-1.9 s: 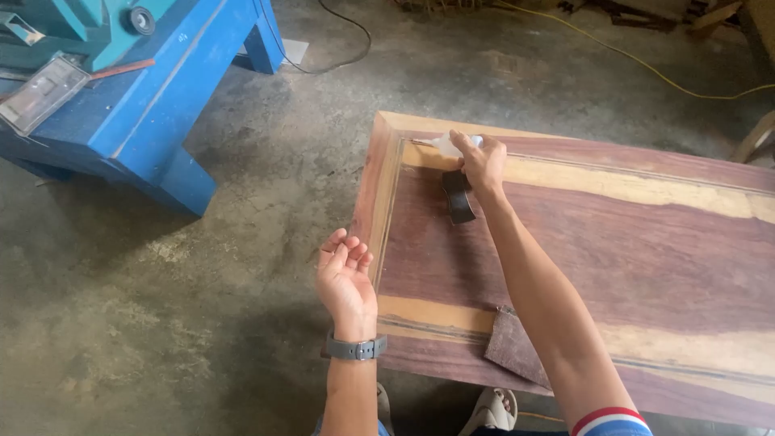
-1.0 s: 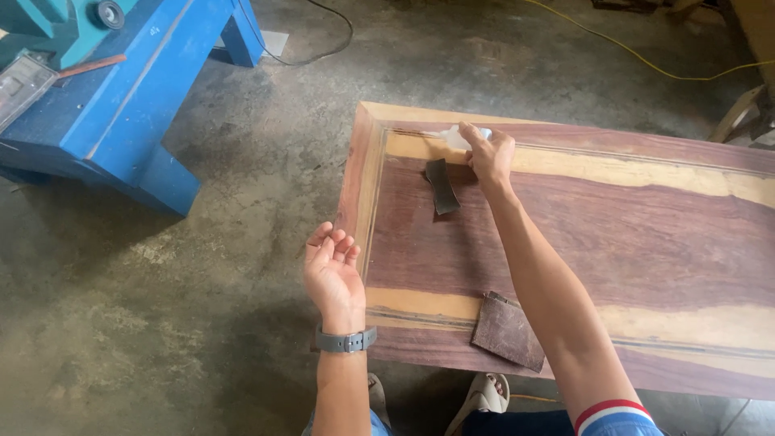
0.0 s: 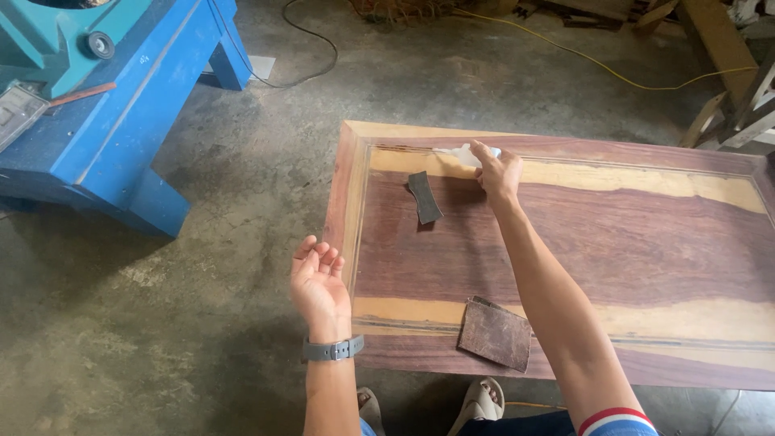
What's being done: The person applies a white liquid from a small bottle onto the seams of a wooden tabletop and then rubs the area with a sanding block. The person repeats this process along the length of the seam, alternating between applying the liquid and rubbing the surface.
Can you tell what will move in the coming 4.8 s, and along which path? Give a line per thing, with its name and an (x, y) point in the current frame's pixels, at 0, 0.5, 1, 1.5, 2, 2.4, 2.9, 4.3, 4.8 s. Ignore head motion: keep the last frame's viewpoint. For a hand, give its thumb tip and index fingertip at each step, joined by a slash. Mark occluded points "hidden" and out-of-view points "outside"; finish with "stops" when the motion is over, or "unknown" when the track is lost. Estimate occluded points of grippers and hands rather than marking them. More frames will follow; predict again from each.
small white glue bottle: (471, 154) (474, 154) (446, 154) (464, 156) (508, 196) (555, 181) (568, 189) (574, 194) (574, 194)
dark gray sandpaper strip: (424, 199) (424, 199) (424, 199) (424, 199) (424, 199) (424, 188) (430, 232) (457, 278) (457, 278)
brown square sandpaper pad: (494, 334) (494, 334) (494, 334) (494, 334) (494, 334) (494, 334) (494, 334) (512, 301) (491, 290)
left hand: (314, 254)/(311, 240) (316, 254)/(313, 240) (316, 253)/(313, 240) (315, 254)/(313, 239) (418, 255)/(416, 220) (419, 220)/(432, 199) (399, 256)/(412, 243) (371, 230)/(326, 197) (352, 224)/(312, 224)
right hand: (473, 144)/(478, 159) (477, 143)/(480, 159) (447, 142)/(455, 155) (467, 144)/(472, 157) (499, 203)/(512, 192) (536, 185)/(556, 176) (539, 195)/(564, 183) (523, 315)/(528, 321) (485, 318)/(470, 296)

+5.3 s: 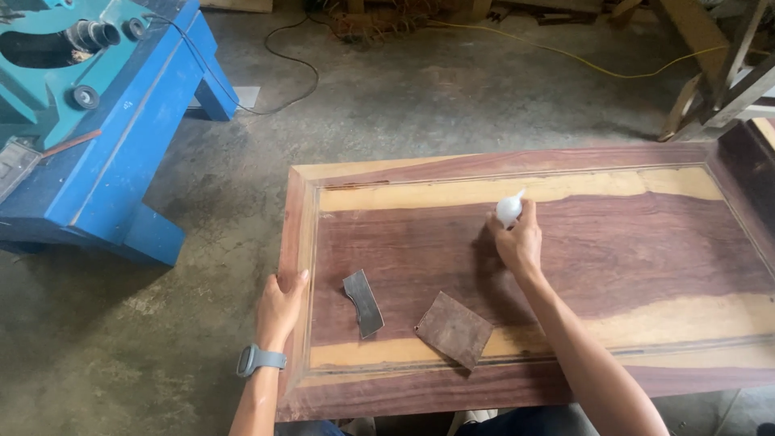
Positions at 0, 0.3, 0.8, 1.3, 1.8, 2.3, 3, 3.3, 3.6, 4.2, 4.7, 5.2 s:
small white glue bottle: (509, 211) (587, 180) (593, 179) (594, 177) (594, 179) (593, 179) (591, 179) (592, 180) (593, 181) (586, 180) stops
dark gray sandpaper strip: (362, 303) (382, 284) (468, 174) (473, 168) (478, 175) (476, 162) (480, 167) (485, 168) (489, 168) (501, 186) (495, 169) (486, 169)
left hand: (304, 268)/(272, 278) (368, 340)/(364, 294) (441, 202)/(448, 192) (442, 192)/(447, 185) (436, 201)/(443, 195) (446, 178)/(447, 170) (449, 189)/(453, 177) (453, 186)/(458, 172) (459, 187)/(464, 174) (466, 205)/(475, 193) (479, 188)/(482, 175) (468, 189)/(469, 176)
right hand: (487, 217)/(513, 203) (561, 181)/(588, 176) (569, 179)/(591, 175) (568, 180)/(586, 178) (568, 179)/(585, 178) (567, 180)/(585, 178) (565, 181)/(583, 177) stops

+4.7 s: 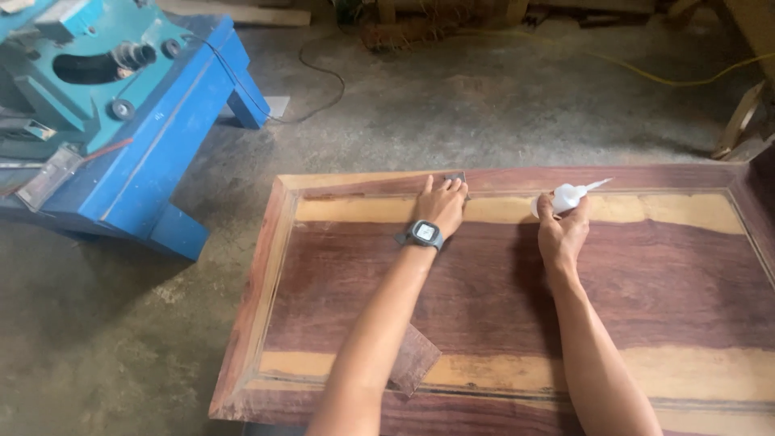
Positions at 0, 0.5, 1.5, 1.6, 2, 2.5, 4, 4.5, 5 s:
small white glue bottle: (563, 199) (563, 200) (550, 198) (550, 199) (554, 200) (555, 199) (574, 203) (570, 202) (584, 201)
dark gray sandpaper strip: (455, 182) (442, 183) (422, 192) (430, 184) (434, 183) (435, 192) (481, 189) (450, 190) (382, 187)
left hand: (461, 200)/(466, 186) (448, 201)/(452, 187) (424, 209)/(431, 193) (435, 196)/(438, 180) (439, 196)/(443, 180) (437, 210)/(443, 194) (493, 205)/(493, 193) (461, 208)/(463, 201) (395, 204)/(391, 188)
right hand: (544, 196)/(567, 193) (544, 197)/(568, 194) (529, 201)/(548, 198) (529, 201)/(548, 198) (533, 200)/(552, 198) (534, 197)/(554, 197) (556, 199)/(576, 193) (549, 200)/(570, 194) (564, 197)/(585, 194)

